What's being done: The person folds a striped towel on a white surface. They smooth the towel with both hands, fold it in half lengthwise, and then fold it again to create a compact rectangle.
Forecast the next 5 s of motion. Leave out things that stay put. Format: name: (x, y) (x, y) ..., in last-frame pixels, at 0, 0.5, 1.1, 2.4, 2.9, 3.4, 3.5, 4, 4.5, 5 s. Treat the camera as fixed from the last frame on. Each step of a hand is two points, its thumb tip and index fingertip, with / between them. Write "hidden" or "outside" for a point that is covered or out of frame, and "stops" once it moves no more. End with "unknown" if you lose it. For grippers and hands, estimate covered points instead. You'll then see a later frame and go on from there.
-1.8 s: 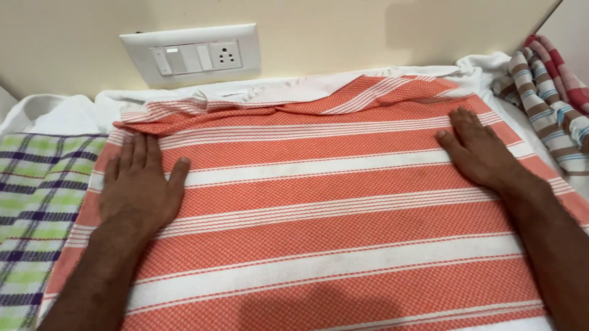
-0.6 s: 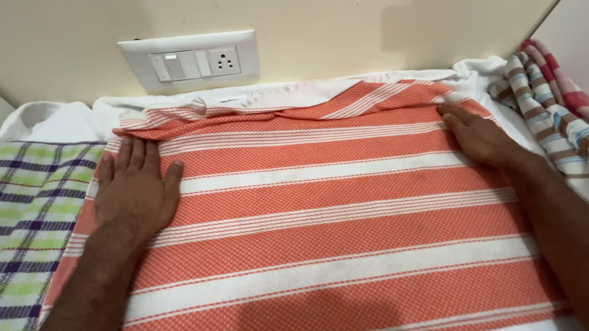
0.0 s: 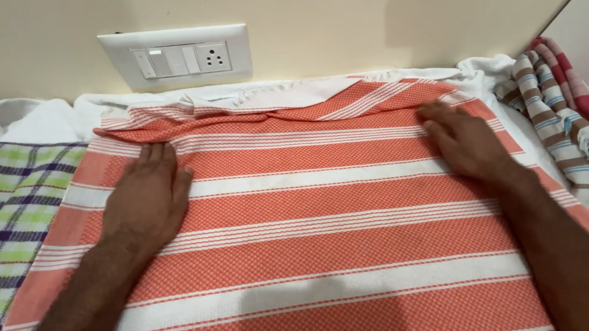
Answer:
left hand: (185, 170)/(163, 143) (144, 159)/(105, 129) (138, 162)/(88, 133) (149, 161)/(102, 130) (183, 175)/(153, 143) (170, 172)/(124, 143) (194, 181)/(163, 151) (181, 177)/(141, 150) (152, 172)/(103, 144) (183, 185)/(139, 156)
right hand: (430, 123)/(425, 108) (430, 125)/(430, 104) (442, 121)/(450, 104) (441, 126)/(447, 107) (445, 125)/(459, 106) (454, 126)/(469, 109) (447, 130)/(459, 116) (440, 155)/(459, 127) (458, 152)/(478, 135) (455, 157)/(470, 144)

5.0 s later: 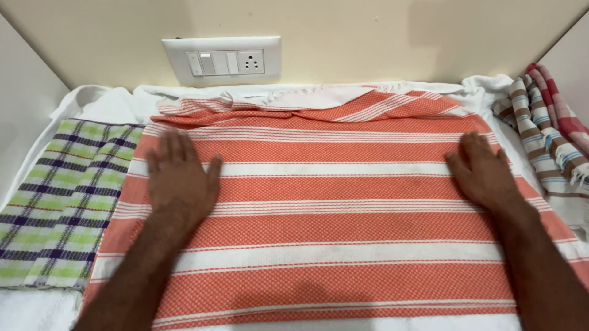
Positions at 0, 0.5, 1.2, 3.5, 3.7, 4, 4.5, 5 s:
orange and white striped towel: (324, 199) (324, 199) (330, 204) (328, 209) (328, 209) (312, 209) (320, 203) (316, 186)
left hand: (218, 159)/(182, 133) (193, 156)/(154, 128) (156, 151)/(130, 141) (88, 281)/(76, 269) (162, 190)/(145, 180) (155, 141)/(150, 122) (175, 135)/(161, 122) (178, 103)/(156, 93)
right hand: (449, 154)/(463, 146) (457, 153)/(475, 139) (490, 142)/(509, 137) unknown

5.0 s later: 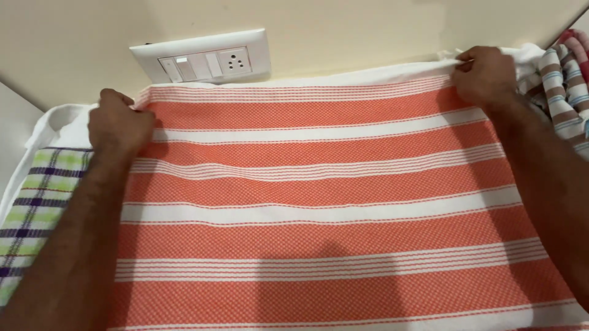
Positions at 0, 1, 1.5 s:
orange and white striped towel: (318, 199) (316, 223) (316, 223)
left hand: (151, 116)/(125, 106) (177, 270)/(138, 226) (203, 296)/(173, 245)
right hand: (457, 73)/(460, 64) (488, 208)/(505, 178) (469, 233)/(472, 201)

